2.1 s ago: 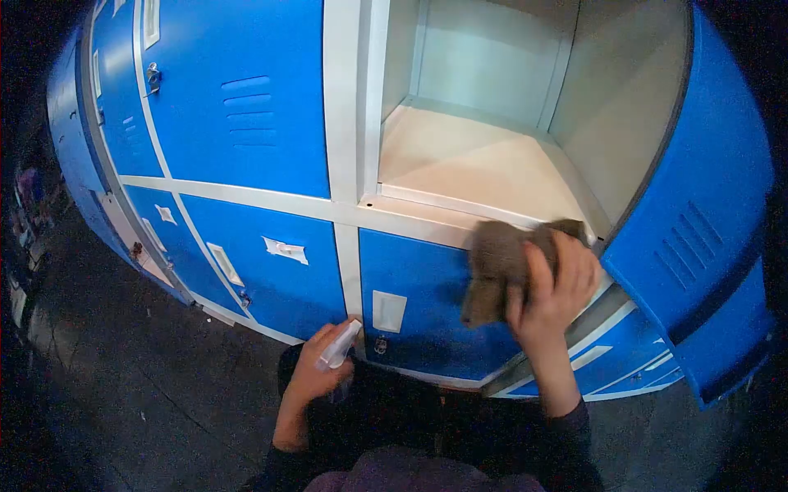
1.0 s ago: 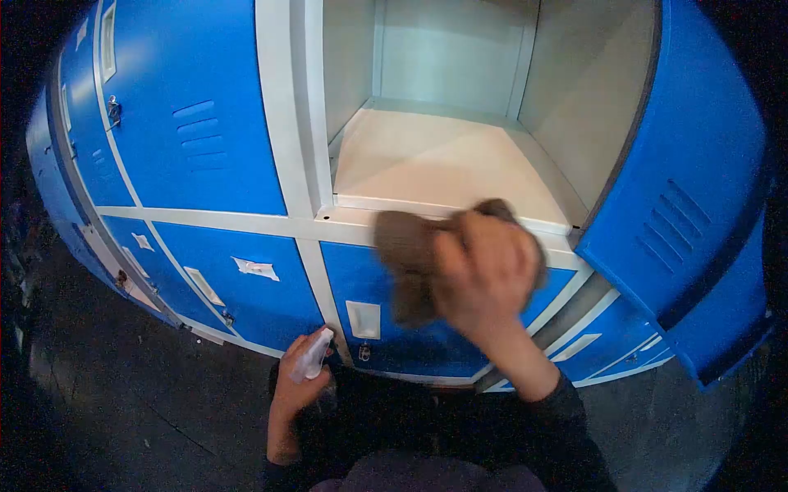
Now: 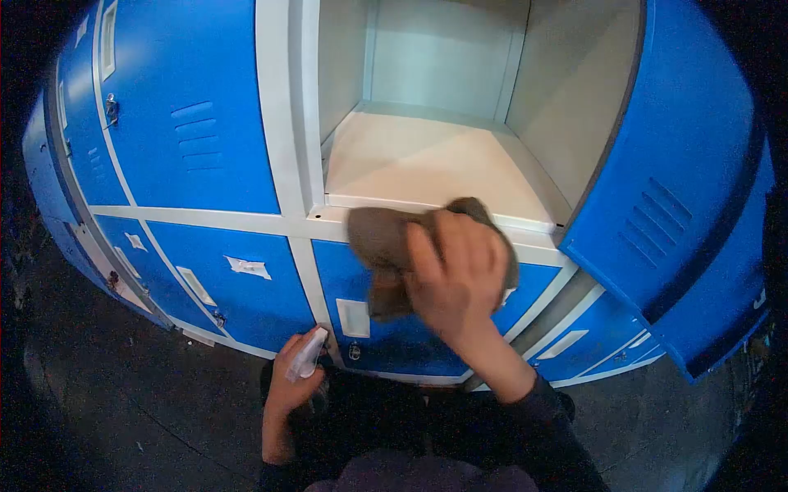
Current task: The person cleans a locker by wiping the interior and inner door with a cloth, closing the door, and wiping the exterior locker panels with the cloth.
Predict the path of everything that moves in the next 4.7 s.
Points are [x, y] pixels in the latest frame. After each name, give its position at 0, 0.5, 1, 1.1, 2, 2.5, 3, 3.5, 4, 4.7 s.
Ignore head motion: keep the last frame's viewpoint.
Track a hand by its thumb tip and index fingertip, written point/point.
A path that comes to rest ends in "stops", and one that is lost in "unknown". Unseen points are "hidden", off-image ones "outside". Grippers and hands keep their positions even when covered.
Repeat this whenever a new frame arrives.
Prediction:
brown cleaning cloth: [412, 252] [399, 248] [523, 341] [550, 345] [544, 413] [451, 407] [457, 344] [506, 359] [480, 418] hidden
clear spray bottle: [309, 365] [308, 368] [312, 370] [310, 371] [313, 380] [303, 378] [306, 379] [316, 379] [405, 417] [447, 390]
blue locker door number 9: [687, 178] [687, 178] [687, 178] [687, 178] [723, 178] [554, 87] [485, 23] [490, 9] stops
left hand: [317, 369]/[318, 328] [316, 374]/[317, 333] [318, 372]/[319, 335] [318, 373]/[318, 336] [327, 388]/[322, 347] [316, 383]/[311, 347] [320, 385]/[314, 346] [329, 383]/[326, 347] [412, 415]/[423, 372] [452, 407]/[449, 375]
right hand: [413, 261]/[412, 224] [405, 262]/[394, 228] [533, 332]/[563, 298] [585, 333]/[598, 302] [577, 391]/[558, 350] [448, 383]/[526, 312] [459, 319]/[508, 241] [526, 339]/[519, 284] [465, 393]/[465, 369] [456, 371]/[455, 344]

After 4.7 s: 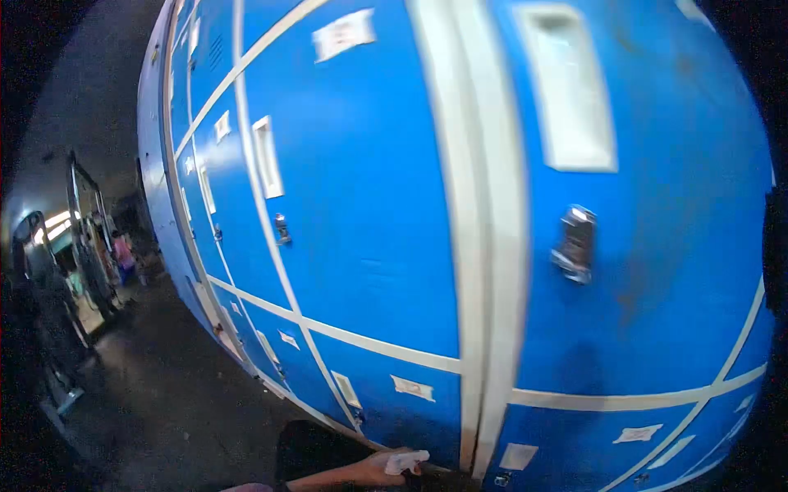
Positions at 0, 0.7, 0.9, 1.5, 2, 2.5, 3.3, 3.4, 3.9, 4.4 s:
brown cleaning cloth: hidden hidden [369, 455] [443, 481] [430, 491] outside [418, 474] [324, 422] [342, 128] [341, 106]
clear spray bottle: [404, 466] [284, 413] [317, 431] [341, 446] [256, 354] [208, 346] [318, 444] [341, 455] stops
left hand: [397, 479]/[417, 457] [282, 419]/[303, 404] [321, 439]/[334, 418] [355, 441]/[358, 412] [270, 349]/[260, 298] [217, 341]/[194, 275] [327, 445]/[329, 405] [350, 456]/[352, 425] [347, 465]/[353, 444] [347, 458]/[346, 441]
right hand: [429, 458]/[442, 437] [325, 411]/[339, 396] [338, 422]/[351, 405] [409, 464]/[416, 445] [410, 479]/[418, 462] outside/[406, 480] [387, 460]/[397, 451] [332, 394]/[297, 375] [338, 126]/[307, 73] [327, 130]/[305, 70]

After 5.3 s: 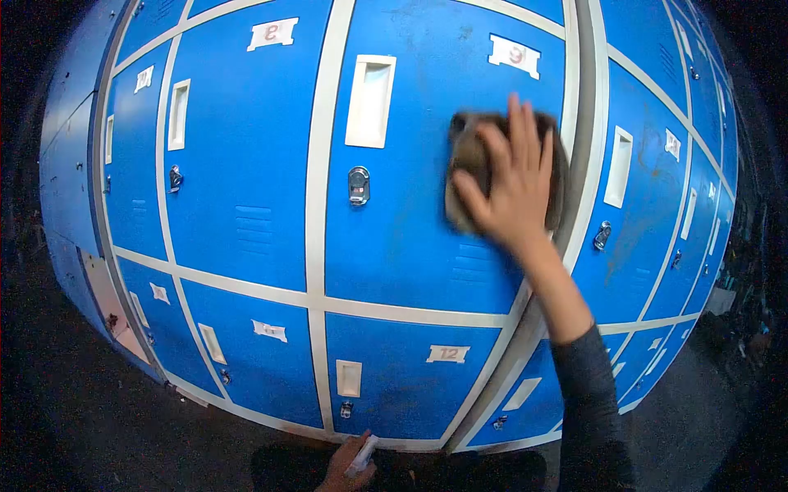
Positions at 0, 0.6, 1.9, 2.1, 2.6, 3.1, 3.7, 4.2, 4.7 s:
brown cleaning cloth: [502, 172] [472, 146] [456, 23] [447, 129] [459, 239] [540, 96] [507, 285] [546, 75] [465, 326]
right hand: [457, 174]/[481, 126] [442, 151]/[435, 102] [421, 27]/outside [406, 145]/[403, 87] [443, 276]/[412, 238] [512, 87]/[532, 48] [481, 287]/[508, 248] [524, 52]/[547, 26] [445, 348]/[433, 315]

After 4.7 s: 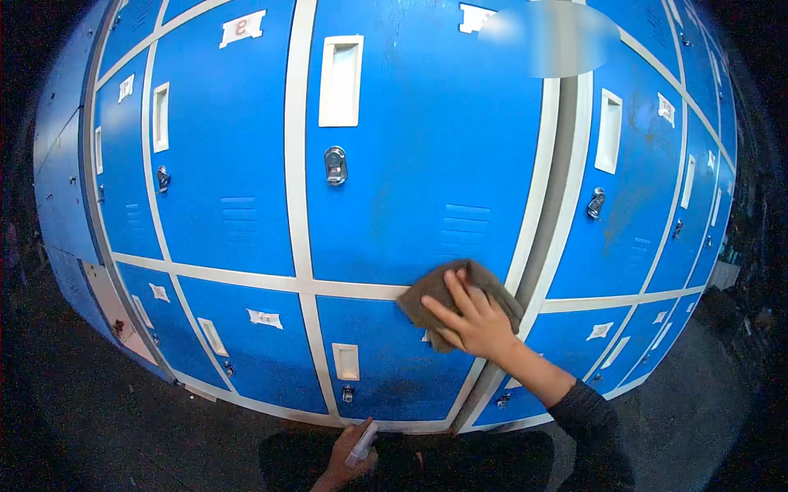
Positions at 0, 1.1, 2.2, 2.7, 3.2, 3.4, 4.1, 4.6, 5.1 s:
brown cleaning cloth: [458, 303] [427, 285] [414, 170] [410, 201] [456, 37] [428, 155] [418, 73] [416, 102] [404, 291]
right hand: [439, 326]/[423, 293] [410, 316]/[382, 288] [383, 203]/[369, 145] [400, 239]/[364, 197] [425, 31]/outside [397, 177]/[384, 126] [401, 77]/[380, 36] [378, 115]/[371, 63] [398, 323]/[358, 305]

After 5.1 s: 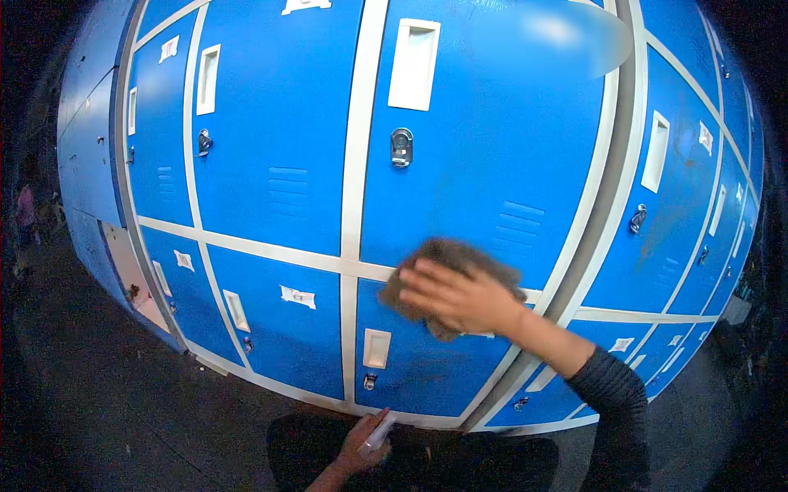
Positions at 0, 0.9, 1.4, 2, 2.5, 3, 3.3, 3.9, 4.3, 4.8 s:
brown cleaning cloth: [449, 283] [458, 221] [461, 337] [472, 293] outside [461, 272] [475, 194] [450, 15] [421, 113] outside
clear spray bottle: [378, 438] [373, 434] [352, 397] [354, 388] [378, 423] [372, 428] [376, 434] [381, 433] [386, 441] [380, 438]
left hand: [387, 446]/[384, 412] [385, 441]/[380, 406] [366, 392]/[346, 327] [369, 377]/[357, 317] [384, 432]/[388, 402] [382, 436]/[375, 396] [385, 442]/[377, 403] [390, 442]/[392, 410] [392, 448]/[394, 419] [388, 446]/[391, 417]
right hand: [439, 314]/[402, 292] [424, 260]/[411, 206] [453, 356]/[424, 342] [460, 318]/[432, 293] outside [446, 307]/[410, 278] [469, 226]/[428, 184] [429, 25]/outside [413, 151]/[368, 117] outside

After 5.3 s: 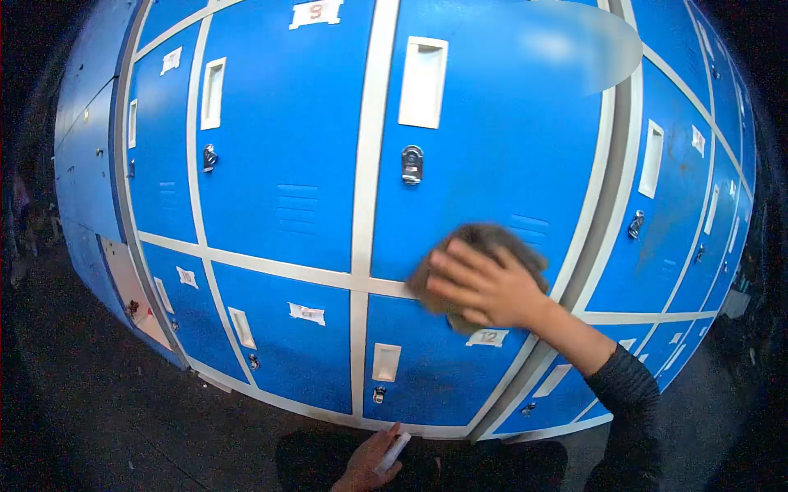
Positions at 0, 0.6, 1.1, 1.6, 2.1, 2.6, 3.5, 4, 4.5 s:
brown cleaning cloth: [478, 276] [585, 55] [541, 259] [576, 147] [566, 127] [464, 210] [475, 289] [492, 159] [474, 241]
left hand: [399, 462]/[401, 434] [399, 455]/[402, 426] [407, 465]/[404, 428] [404, 462]/[410, 433] [407, 465]/[411, 434] [398, 460]/[393, 432] [395, 463]/[388, 421] stops
right hand: [464, 311]/[432, 280] [562, 26]/outside [510, 271]/[527, 227] [552, 142]/[568, 99] [529, 129]/[536, 77] [478, 236]/[432, 210] [459, 317]/[431, 285] [473, 179]/[453, 125] [453, 262]/[444, 218]

